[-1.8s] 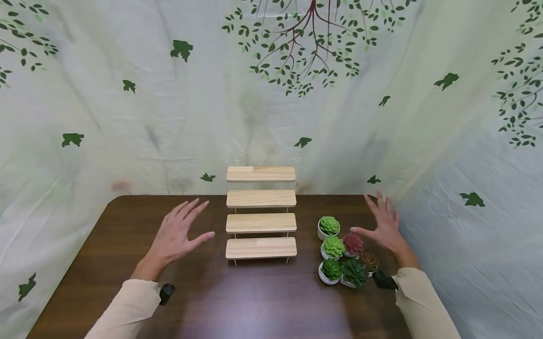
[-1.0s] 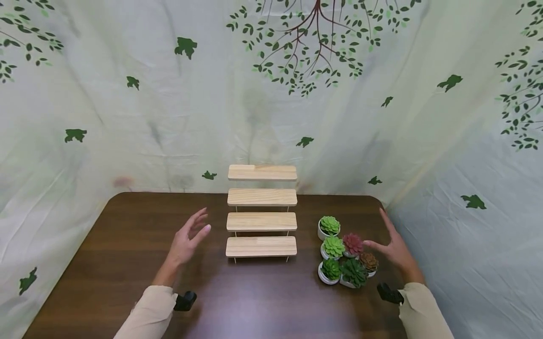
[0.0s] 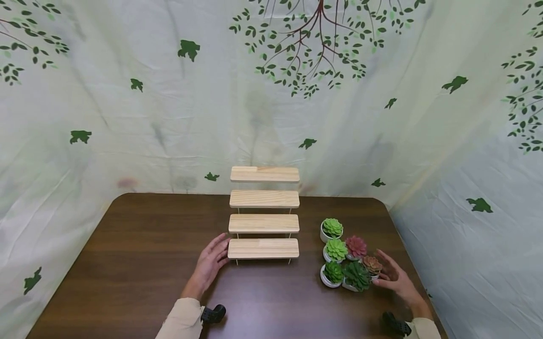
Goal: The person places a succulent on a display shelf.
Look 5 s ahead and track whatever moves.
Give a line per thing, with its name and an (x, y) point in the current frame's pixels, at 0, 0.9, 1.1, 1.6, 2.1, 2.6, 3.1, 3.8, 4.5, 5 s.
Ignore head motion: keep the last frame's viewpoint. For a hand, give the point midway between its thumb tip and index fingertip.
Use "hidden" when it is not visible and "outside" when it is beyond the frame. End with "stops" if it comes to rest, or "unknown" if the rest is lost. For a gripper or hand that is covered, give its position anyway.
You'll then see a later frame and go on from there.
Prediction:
brown-green succulent in round white pot: (372, 267) (372, 266) (372, 267) (376, 260) (378, 241) (356, 215) (325, 191) (289, 169) (250, 166) (242, 166)
left hand: (219, 238) (225, 248) stops
right hand: (368, 263) (363, 266) (363, 267) (368, 258) (371, 239) (348, 213) (317, 190) (282, 170) (243, 166) (234, 165)

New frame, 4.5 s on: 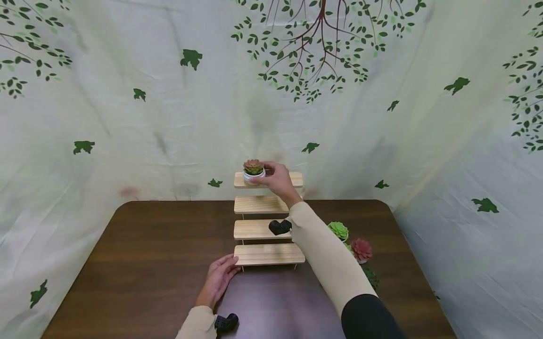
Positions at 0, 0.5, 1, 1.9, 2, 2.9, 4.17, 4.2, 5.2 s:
right hand: (246, 172) (237, 171) (238, 171) (296, 186) (303, 188) (345, 220) (357, 250) stops

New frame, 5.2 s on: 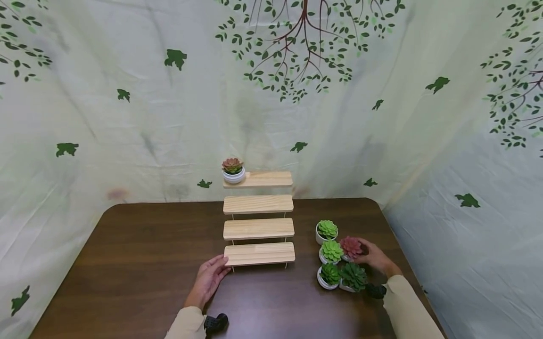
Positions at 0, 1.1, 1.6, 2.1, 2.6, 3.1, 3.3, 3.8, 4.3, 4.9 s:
pink-red succulent in white pot: (350, 249) (359, 236) (354, 222) (342, 207) (326, 193) (312, 184) (307, 179) (283, 172) (268, 169) (258, 169)
right hand: (342, 249) (352, 235) (347, 222) (335, 206) (318, 194) (304, 184) (297, 181) (276, 173) (260, 171) (250, 170)

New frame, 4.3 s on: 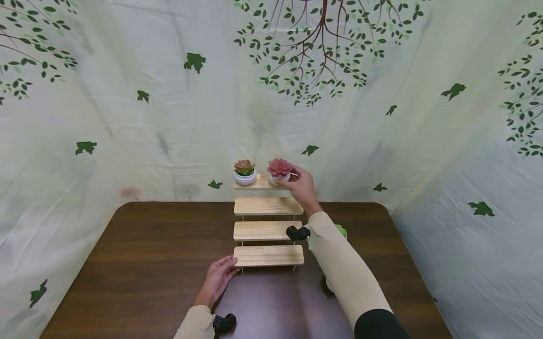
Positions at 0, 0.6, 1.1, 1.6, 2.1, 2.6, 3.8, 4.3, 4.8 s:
pink-red succulent in white pot: (279, 171) (270, 171) stops
right hand: (272, 173) (262, 171) (259, 172) (269, 174) (293, 180) (312, 192) (332, 228) (330, 232) (328, 233)

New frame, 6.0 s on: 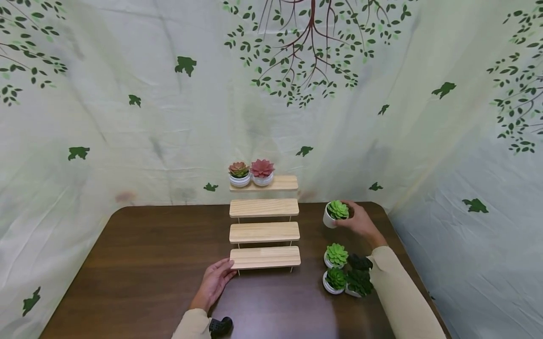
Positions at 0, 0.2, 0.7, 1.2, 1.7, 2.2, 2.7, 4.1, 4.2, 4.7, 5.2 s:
light green succulent in round white pot: (336, 214) (335, 210) (328, 199) (318, 189) (310, 178) (294, 170) (287, 169) stops
right hand: (328, 211) (328, 207) (322, 198) (311, 187) (302, 176) (286, 167) (280, 165) (316, 202) (319, 206) (338, 221) (348, 247)

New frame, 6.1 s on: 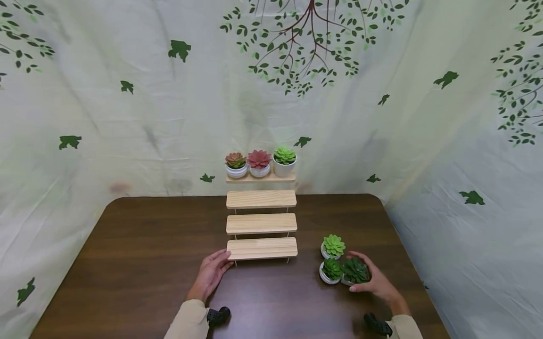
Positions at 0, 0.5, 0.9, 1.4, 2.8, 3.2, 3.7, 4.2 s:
dark green succulent in square white pot: (355, 271) (355, 273) (356, 272) (364, 267) (317, 212) (297, 196) (273, 188) (251, 190)
right hand: (343, 267) (345, 272) (346, 272) (356, 266) (311, 212) (291, 198) (268, 190) (247, 191)

